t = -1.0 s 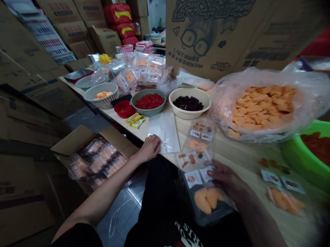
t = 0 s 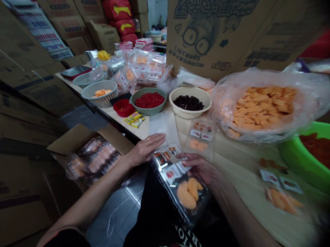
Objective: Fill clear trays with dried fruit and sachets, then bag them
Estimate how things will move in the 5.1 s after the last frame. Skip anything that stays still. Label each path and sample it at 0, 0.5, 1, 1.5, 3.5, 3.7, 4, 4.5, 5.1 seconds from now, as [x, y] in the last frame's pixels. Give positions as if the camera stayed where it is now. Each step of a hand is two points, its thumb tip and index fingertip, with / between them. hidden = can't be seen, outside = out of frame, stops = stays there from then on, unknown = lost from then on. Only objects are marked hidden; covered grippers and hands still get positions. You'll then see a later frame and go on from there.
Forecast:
clear tray of dried fruit and sachets: [179, 180] [183, 169] [242, 212] [232, 199] [249, 186] [251, 188] [246, 190] [245, 185] [257, 185]
clear plastic bag: [164, 132] [172, 136] [240, 171] [235, 173] [252, 174] [252, 174] [246, 174] [244, 171] [257, 171]
left hand: [159, 152]/[167, 140] [168, 159]/[181, 150] [222, 195]/[256, 189] [223, 233]/[242, 201] [257, 202]/[237, 164] unknown
right hand: [182, 164]/[178, 158] [190, 155]/[191, 143] [262, 203]/[264, 194] [241, 185]/[236, 175] [257, 191]/[253, 181] [269, 200]/[261, 185] [272, 202]/[266, 186] [270, 198]/[260, 182] [282, 198]/[276, 182]

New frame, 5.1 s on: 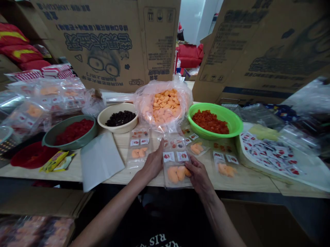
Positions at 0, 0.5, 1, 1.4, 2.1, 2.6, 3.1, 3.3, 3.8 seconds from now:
clear tray of dried fruit and sachets: [176, 161] [176, 168] [186, 161] [181, 161] [175, 162] [173, 165] [172, 161] [169, 153] [162, 154]
clear plastic bag: [175, 151] [177, 156] [185, 152] [179, 152] [174, 154] [172, 156] [170, 154] [168, 150] [162, 154]
left hand: [165, 158]/[163, 140] [163, 136]/[162, 141] [174, 134]/[171, 139] [170, 139]/[167, 140] [175, 162]/[173, 159] [174, 193]/[173, 180] [171, 183]/[171, 180] [170, 179]/[165, 166] [166, 183]/[172, 173]
right hand: [185, 162]/[184, 153] [184, 169]/[183, 158] [194, 163]/[195, 153] [190, 163]/[190, 152] [184, 163]/[188, 151] [186, 168]/[187, 165] [168, 154]/[164, 149] [168, 166]/[165, 164] [168, 190]/[162, 194]

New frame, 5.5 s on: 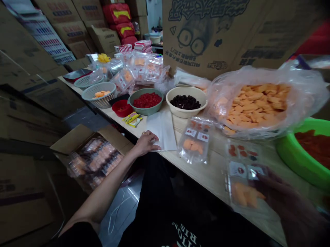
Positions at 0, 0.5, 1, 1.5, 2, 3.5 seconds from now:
clear tray of dried fruit and sachets: hidden [166, 181] [161, 187] [160, 180] [171, 164] [254, 183]
clear plastic bag: [161, 130] [154, 132] [155, 131] [155, 133] [159, 132] [262, 176]
left hand: [161, 145]/[158, 140] [150, 146]/[154, 142] [150, 139]/[155, 136] [150, 141]/[154, 142] [146, 142]/[156, 136] [239, 206]/[238, 208]

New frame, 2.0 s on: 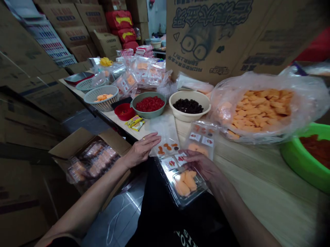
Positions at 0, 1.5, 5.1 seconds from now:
clear tray of dried fruit and sachets: [178, 170] [271, 193] hidden
clear plastic bag: [166, 137] [272, 183] hidden
left hand: [152, 147]/[163, 141] [250, 215]/[249, 216] [231, 155]/[254, 158]
right hand: [183, 160]/[179, 152] [259, 187]/[253, 173] outside/[313, 210]

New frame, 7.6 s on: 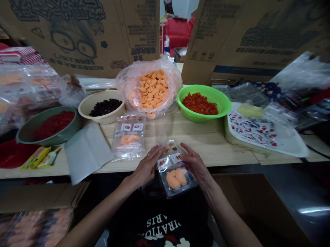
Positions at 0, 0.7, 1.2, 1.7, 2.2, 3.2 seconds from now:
clear tray of dried fruit and sachets: [174, 168] [181, 166] [177, 162] [179, 157] [177, 147] [183, 143]
clear plastic bag: [165, 134] [170, 132] [172, 138] [173, 138] [175, 137] [183, 141]
left hand: [152, 164]/[163, 150] [159, 145]/[168, 139] [163, 152]/[164, 138] [185, 171]/[179, 154] [181, 173]/[177, 155] [179, 165]/[182, 157]
right hand: [178, 158]/[179, 144] [189, 156]/[187, 142] [184, 156]/[187, 145] [183, 148]/[179, 139] [173, 145]/[172, 144] [185, 164]/[177, 159]

